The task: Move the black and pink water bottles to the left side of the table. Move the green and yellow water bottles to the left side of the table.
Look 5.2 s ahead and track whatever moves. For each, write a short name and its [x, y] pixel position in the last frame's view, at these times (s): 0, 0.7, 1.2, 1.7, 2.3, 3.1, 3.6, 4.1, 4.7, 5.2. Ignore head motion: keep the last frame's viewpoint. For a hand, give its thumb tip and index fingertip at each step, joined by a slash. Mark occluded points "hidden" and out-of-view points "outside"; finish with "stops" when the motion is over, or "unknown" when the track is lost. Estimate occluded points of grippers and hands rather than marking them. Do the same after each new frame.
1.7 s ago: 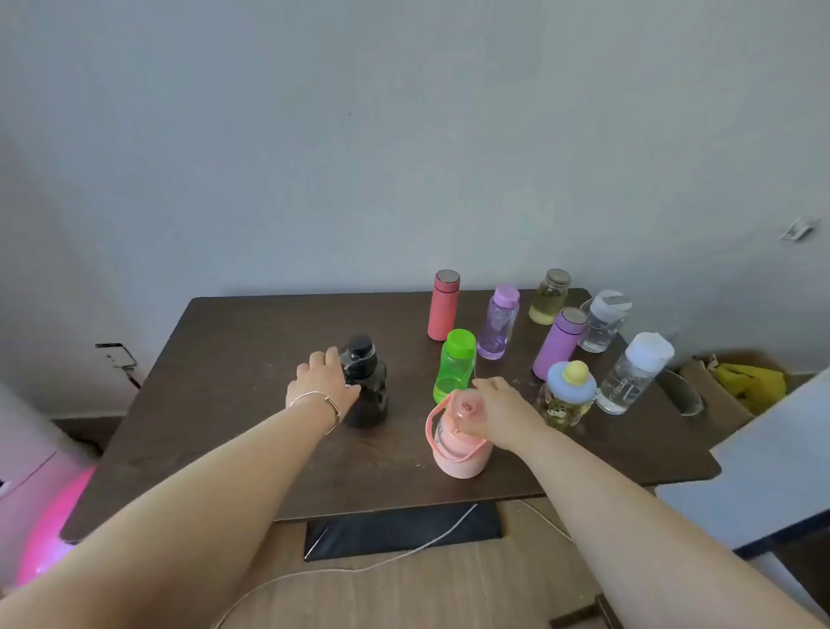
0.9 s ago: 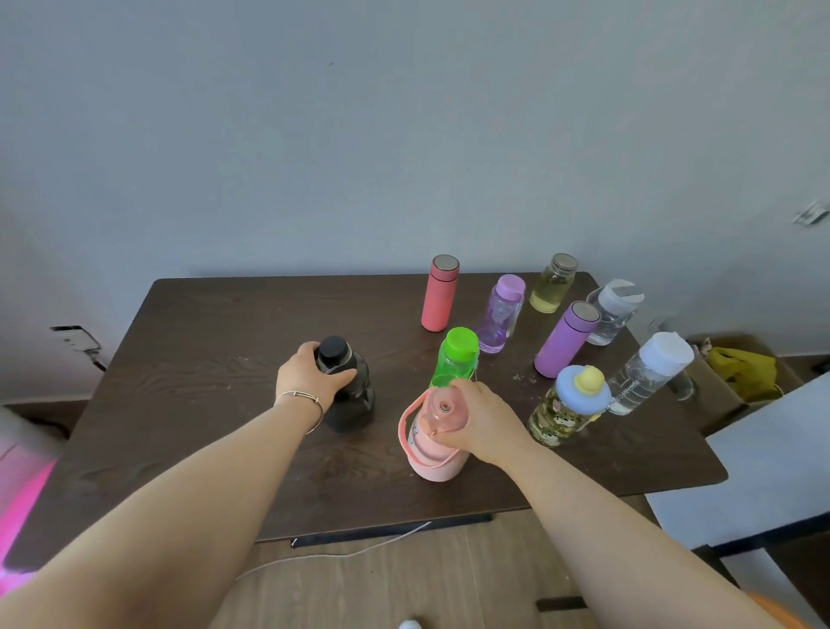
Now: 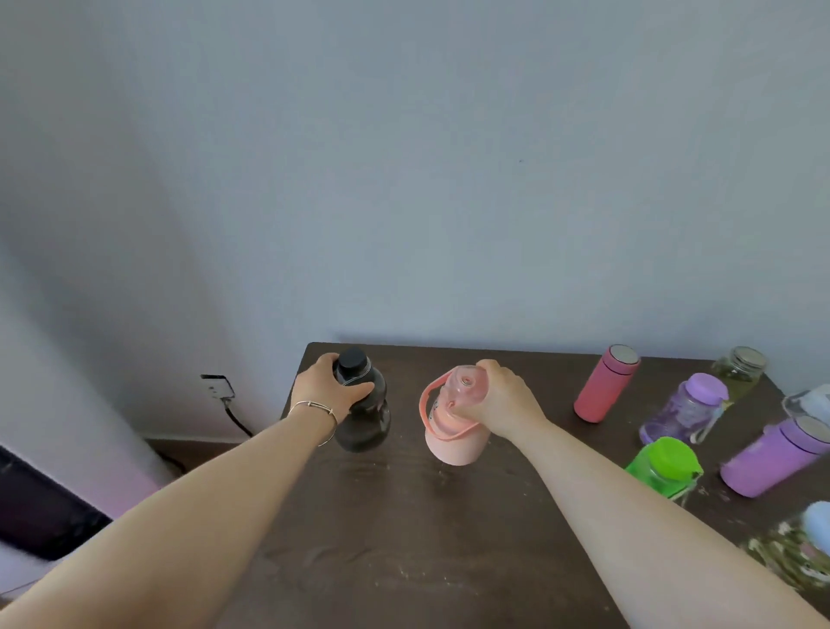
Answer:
black water jug: [359, 403] [343, 338] [344, 339] [346, 342] [342, 336] stops
light pink jug with handle: [456, 419] [407, 344] [398, 346] stops
green bottle: [665, 469] [665, 469] [665, 469] [665, 469] [665, 469] [665, 469] [665, 469] [665, 469] [655, 484] [563, 462]
yellow patterned bottle with blue lid: [796, 550] [796, 550] [796, 550] [796, 550] [796, 550] [796, 550] [796, 550] [796, 550] [766, 537] [654, 476]
left hand: [369, 384]/[347, 361] [348, 319]/[332, 305] [348, 318]/[332, 306] [348, 321]/[332, 307] [353, 348]/[348, 307] [485, 420]/[481, 361] [666, 491]/[649, 418] [684, 494]/[668, 427] [673, 489]/[655, 433] [582, 456]/[538, 410]
right hand: [448, 403]/[473, 372] [394, 326]/[421, 311] [387, 329]/[410, 309] [387, 337]/[407, 314] [415, 354]/[418, 320] [561, 425]/[580, 377] [743, 506]/[765, 445] [811, 546]/outside [792, 541]/outside [679, 482]/[698, 438]

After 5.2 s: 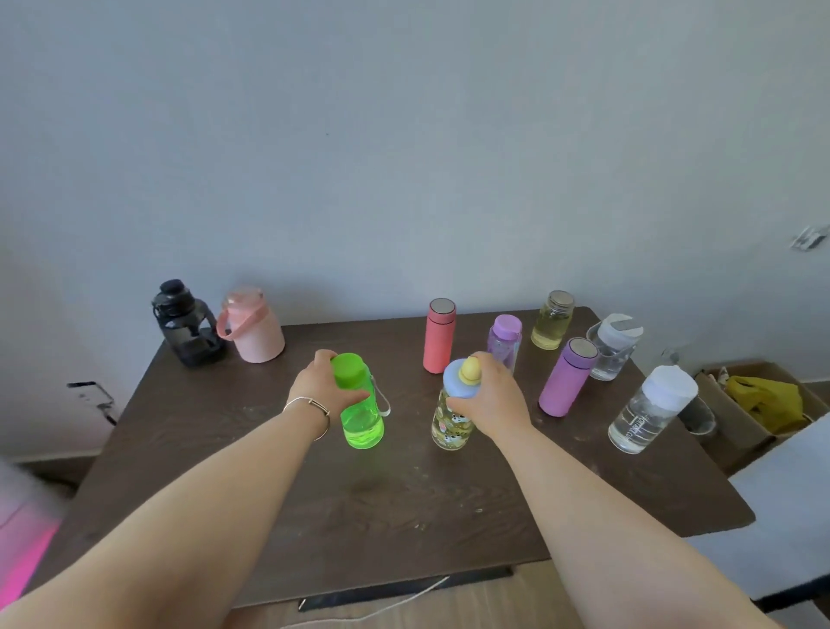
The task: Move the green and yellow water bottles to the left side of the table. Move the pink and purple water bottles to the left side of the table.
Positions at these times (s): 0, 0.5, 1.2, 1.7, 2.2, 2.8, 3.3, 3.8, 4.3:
green bottle: [358, 402] [215, 398] [149, 367] [166, 362] [171, 364] stops
yellow patterned bottle with blue lid: [455, 406] [319, 388] [240, 367] [232, 359] stops
left hand: [368, 393]/[336, 360] [219, 382]/[190, 358] [147, 358]/[128, 333] [166, 353]/[148, 328] [167, 360]/[154, 321] [149, 372]/[150, 326] [188, 388]/[188, 336] [350, 400]/[345, 345] [419, 372]/[415, 318]
right hand: [449, 403]/[469, 365] [294, 383]/[314, 341] [208, 359]/[231, 325] [206, 350]/[228, 314] [201, 357]/[228, 318] [217, 366]/[235, 326] [260, 379]/[284, 334] [440, 402]/[468, 359] [497, 375]/[525, 340]

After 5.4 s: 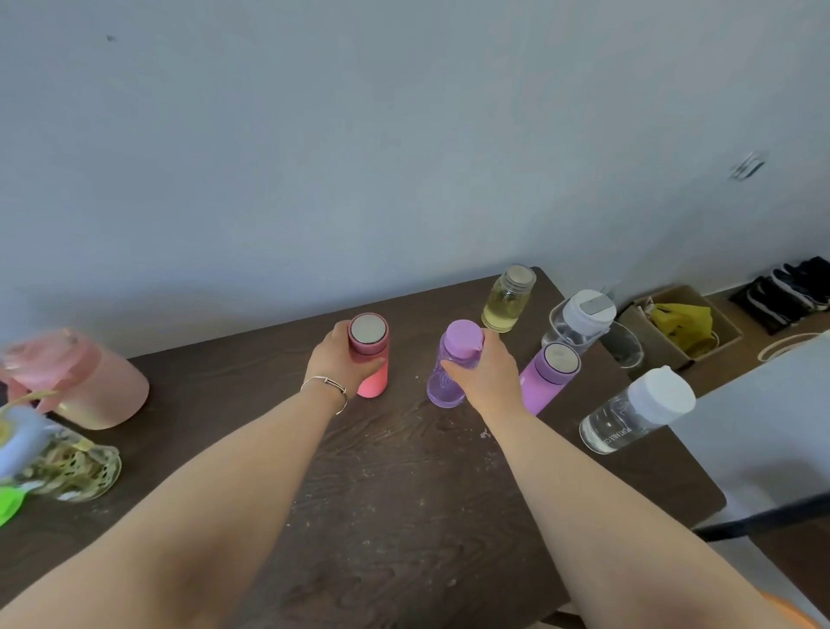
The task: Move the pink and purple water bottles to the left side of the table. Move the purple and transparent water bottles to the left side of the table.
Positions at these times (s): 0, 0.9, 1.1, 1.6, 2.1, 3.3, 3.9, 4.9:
coral pink thermos: [371, 355] [233, 560] [139, 619] outside outside outside stops
translucent purple bottle: [454, 363] [363, 504] [297, 537] [68, 607] [8, 578] [41, 548] [51, 555] [51, 555]
left hand: [386, 355]/[360, 329] [255, 587]/[194, 552] outside/[83, 627] outside outside outside outside [455, 593]/[450, 511]
right hand: [442, 364]/[474, 334] [352, 532]/[376, 467] [273, 576]/[305, 500] outside/[52, 570] outside outside/[14, 519] outside/[39, 577] [584, 595]/[608, 524]

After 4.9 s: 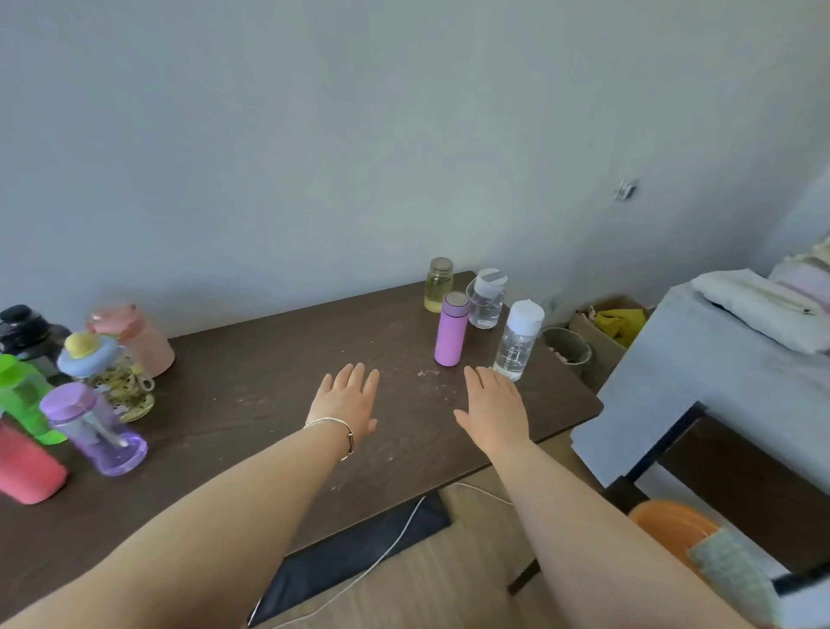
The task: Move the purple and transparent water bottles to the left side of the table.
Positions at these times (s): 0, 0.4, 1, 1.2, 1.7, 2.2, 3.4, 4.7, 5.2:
purple thermos: [451, 329] [451, 329] [457, 329] [457, 327] [451, 327] [407, 362] outside outside outside
clear bottle with white cap: [517, 340] [517, 340] [520, 349] [522, 349] [517, 351] [482, 376] [153, 466] [92, 482] [81, 476]
left hand: [376, 414]/[371, 364] [443, 365]/[440, 323] [464, 321]/[449, 299] [471, 314]/[455, 299] [464, 316]/[448, 299] [422, 351]/[400, 334] outside outside outside
right hand: [456, 409]/[470, 366] [517, 373]/[542, 340] [508, 324]/[546, 304] [510, 324]/[544, 313] [503, 326]/[538, 313] [469, 364]/[505, 342] [73, 479]/[141, 432] [26, 502]/[84, 444] [89, 487]/[87, 428]

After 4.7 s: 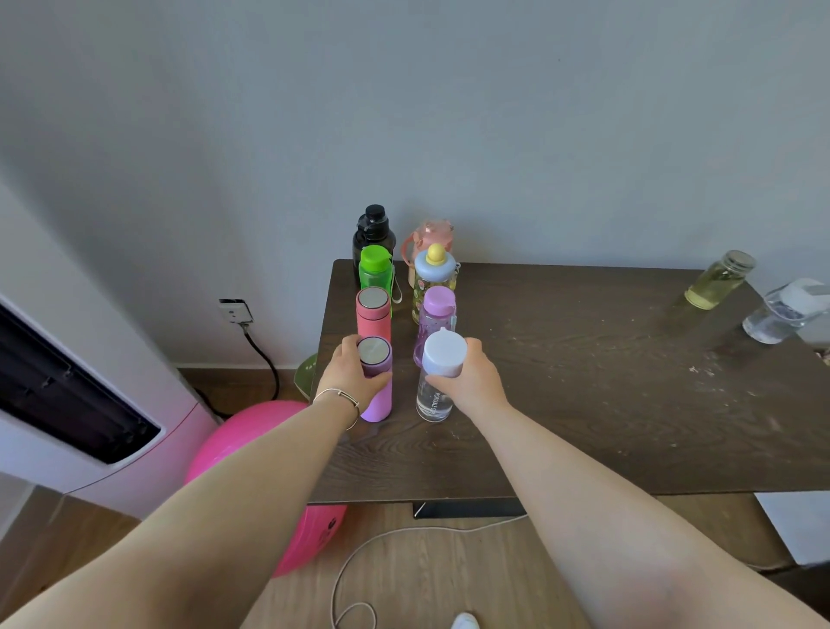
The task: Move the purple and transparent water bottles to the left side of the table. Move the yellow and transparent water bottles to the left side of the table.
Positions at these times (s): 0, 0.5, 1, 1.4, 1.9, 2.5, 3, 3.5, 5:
yellowish glass bottle with metal lid: [718, 280] [718, 280] [718, 280] [718, 280] [718, 280] [718, 280] [720, 280] [716, 281] [706, 358]
clear bottle with gray flip lid: [785, 311] [785, 311] [785, 311] [785, 311] [785, 311] [785, 311] [784, 311] [784, 310] [813, 383]
left hand: [390, 375]/[364, 344] [422, 368]/[416, 330] [547, 368]/[548, 323] [703, 384]/[703, 342] [743, 363]/[744, 326] [738, 307]/[735, 278] [746, 286]/[713, 268] [747, 285]/[717, 267] [757, 369]/[707, 337]
right hand: [428, 379]/[459, 345] [479, 384]/[480, 335] [619, 386]/[637, 346] [793, 411]/[811, 377] [811, 394]/outside [818, 326]/outside [791, 306]/[821, 296] [790, 303]/[816, 294] outside

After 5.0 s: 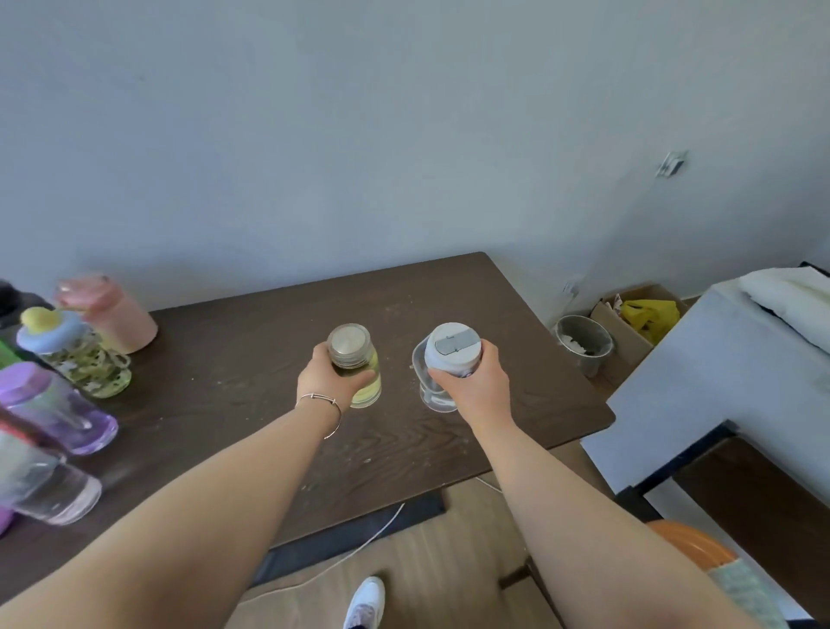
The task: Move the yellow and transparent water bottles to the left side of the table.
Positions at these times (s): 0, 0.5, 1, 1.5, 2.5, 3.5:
yellowish glass bottle with metal lid: [355, 366] [260, 441] [71, 519] outside outside outside
clear bottle with gray flip lid: [447, 367] [373, 426] [195, 493] [48, 554] outside outside
left hand: [373, 372]/[338, 347] [273, 453]/[233, 421] [60, 547]/[40, 497] outside outside outside
right hand: [429, 370]/[472, 338] [343, 440]/[398, 395] [132, 513]/[217, 467] outside/[65, 512] outside outside/[2, 526]

